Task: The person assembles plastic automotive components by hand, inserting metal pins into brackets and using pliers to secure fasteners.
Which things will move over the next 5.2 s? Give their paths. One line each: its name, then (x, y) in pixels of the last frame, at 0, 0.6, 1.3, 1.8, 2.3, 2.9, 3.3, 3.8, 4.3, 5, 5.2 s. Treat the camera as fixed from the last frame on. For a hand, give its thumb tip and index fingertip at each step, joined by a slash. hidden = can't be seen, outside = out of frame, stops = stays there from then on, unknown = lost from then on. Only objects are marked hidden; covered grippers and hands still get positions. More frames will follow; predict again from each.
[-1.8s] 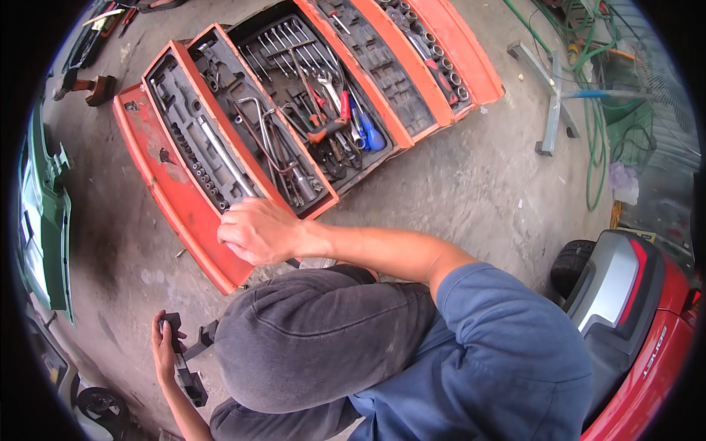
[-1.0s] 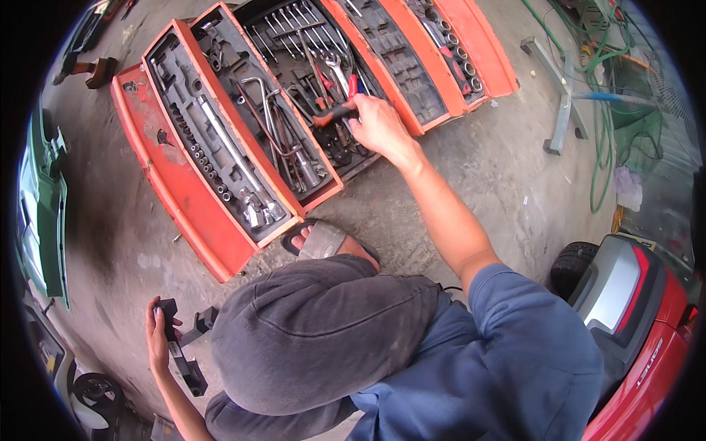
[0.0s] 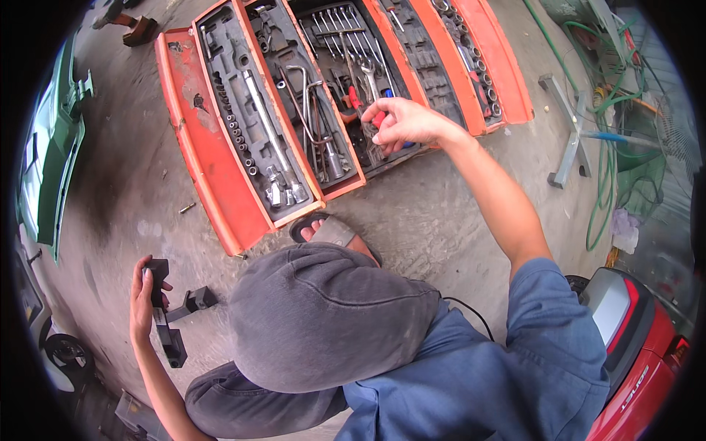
black plastic bracket with barcode label: (161, 318) (151, 303) (137, 278) (107, 270) (109, 279) (128, 267) (128, 267) (122, 261) (132, 273) (135, 281) (121, 303)
red-handled clip pliers: (377, 119) (353, 87) (156, 185) (90, 266) (73, 264) (77, 274) (80, 269) (78, 267) (137, 234) (344, 152) (344, 152)
small round black cap: hidden hidden (97, 212) (70, 226) hidden hidden hidden hidden hidden (181, 188) (181, 188)
left hand: (147, 270)/(149, 256) (109, 271)/(110, 248) (76, 262)/(76, 234) (50, 269)/(48, 255) (53, 254)/(42, 253) (69, 242)/(59, 257) (70, 247)/(61, 255) (66, 246)/(57, 257) (77, 242)/(73, 244) (86, 247)/(96, 245) (68, 275)/(80, 267)
right hand: (377, 139)/(368, 122) (373, 116)/(361, 113) (274, 173)/(218, 145) (152, 240)/(137, 207) (129, 216)/(102, 203) (121, 242)/(92, 218) (118, 241)/(104, 227) (111, 251)/(103, 232) (170, 233)/(154, 200) (384, 92)/(392, 68) (232, 102)/(226, 79)

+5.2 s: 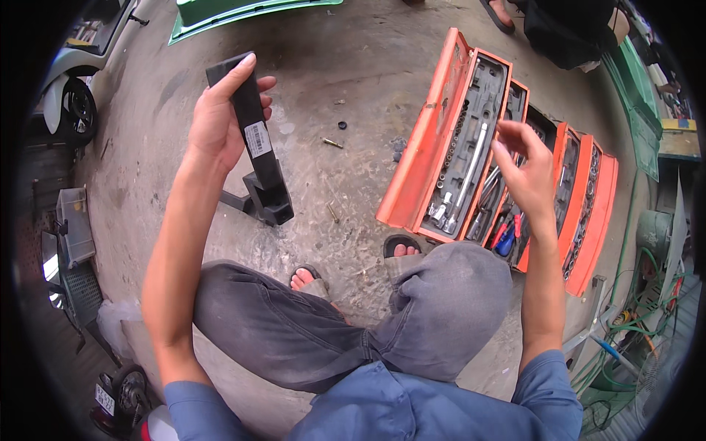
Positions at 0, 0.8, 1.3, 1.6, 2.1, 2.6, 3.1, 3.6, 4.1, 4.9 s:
black plastic bracket with barcode label: (258, 141) (221, 171) (232, 144) (235, 141) (240, 145) (223, 145) (228, 138) (247, 134) (244, 134) (232, 131)
brass-colored metal bolt: (332, 142) (250, 108) (151, 78) (164, 93) (183, 102) (161, 111) (173, 101) hidden hidden hidden
small round black cap: (342, 125) (342, 125) (342, 125) (342, 125) (342, 125) (338, 123) (333, 121) (169, 95) (175, 91) (179, 87)
left hand: (251, 57)/(255, 70) (168, 133)/(195, 124) (179, 105)/(209, 91) (175, 100)/(203, 81) (165, 114)/(200, 93) (148, 123)/(179, 102) (160, 108)/(192, 92) (175, 93)/(213, 71) (173, 91)/(204, 71) (176, 82)/(214, 69)
right hand: (496, 147)/(501, 129) (335, 145)/(335, 138) (181, 60)/(174, 50) (186, 87)/(178, 79) (219, 70)/(224, 56) (347, 138)/(338, 130) (344, 123)/(337, 114) (190, 87)/(190, 79) (199, 93)/(204, 83) (197, 79)/(203, 71)

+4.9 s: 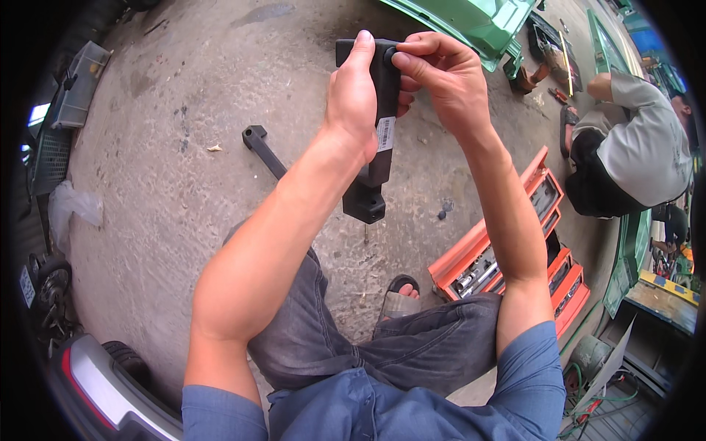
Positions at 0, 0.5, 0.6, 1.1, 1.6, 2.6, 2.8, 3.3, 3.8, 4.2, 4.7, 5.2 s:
black plastic bracket with barcode label: (384, 132) (377, 166) (374, 171) (389, 100) (385, 164) (326, 105) (311, 100) (321, 96) (317, 100) (338, 102) (333, 100) (338, 92)
brass-colored metal bolt: (367, 235) (367, 235) (367, 235) (367, 235) (367, 235) (365, 196) (408, 137) (410, 174) hidden hidden hidden hidden
small round black cap: (390, 54) (399, 63) (403, 60) (415, 73) hidden hidden hidden hidden hidden hidden hidden hidden
small round black cap: (441, 215) (441, 215) (441, 215) (441, 215) (441, 215) (441, 215) (441, 215) (441, 215) (441, 215) (435, 204) (423, 182) (401, 144)
left hand: (363, 34)/(407, 60) (363, 43)/(405, 78) (367, 41)/(408, 77) (368, 50)/(405, 96) (402, 54)/(420, 94) (286, 25)/(310, 44) (258, 34)/(285, 49) (254, 35)/(290, 47) (251, 37)/(287, 45) (264, 29)/(297, 44) (268, 37)/(302, 47) (264, 36)/(296, 45)
right hand: (398, 59)/(400, 53) (382, 66)/(375, 48) (386, 62)/(382, 44) (390, 73)/(389, 52) (422, 48)/(413, 26) (379, 211)/(373, 205) (411, 143)/(406, 131) (403, 158)/(402, 151) (439, 191)/(443, 184) (441, 222)/(443, 220) (434, 196)/(433, 196) (400, 137)/(401, 136)

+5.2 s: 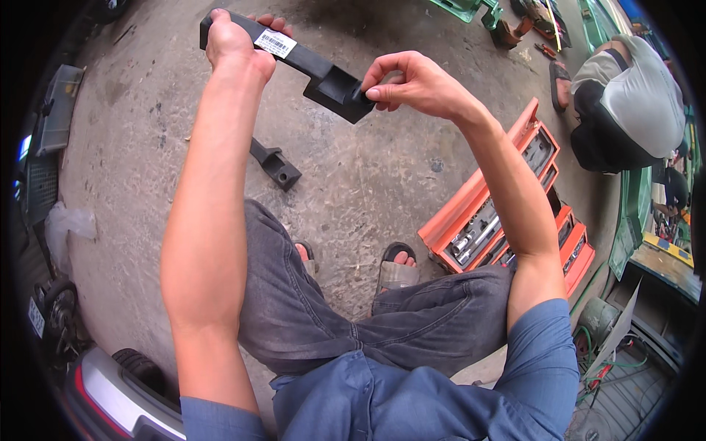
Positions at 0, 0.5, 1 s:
black plastic bracket with barcode label: (300, 58) (298, 52) (285, 56)
left hand: (216, 17)/(251, 20) (208, 12)/(246, 13) (187, 25)/(224, 21)
right hand: (368, 94)/(370, 93) (365, 91)/(366, 78) (349, 90)/(354, 63)

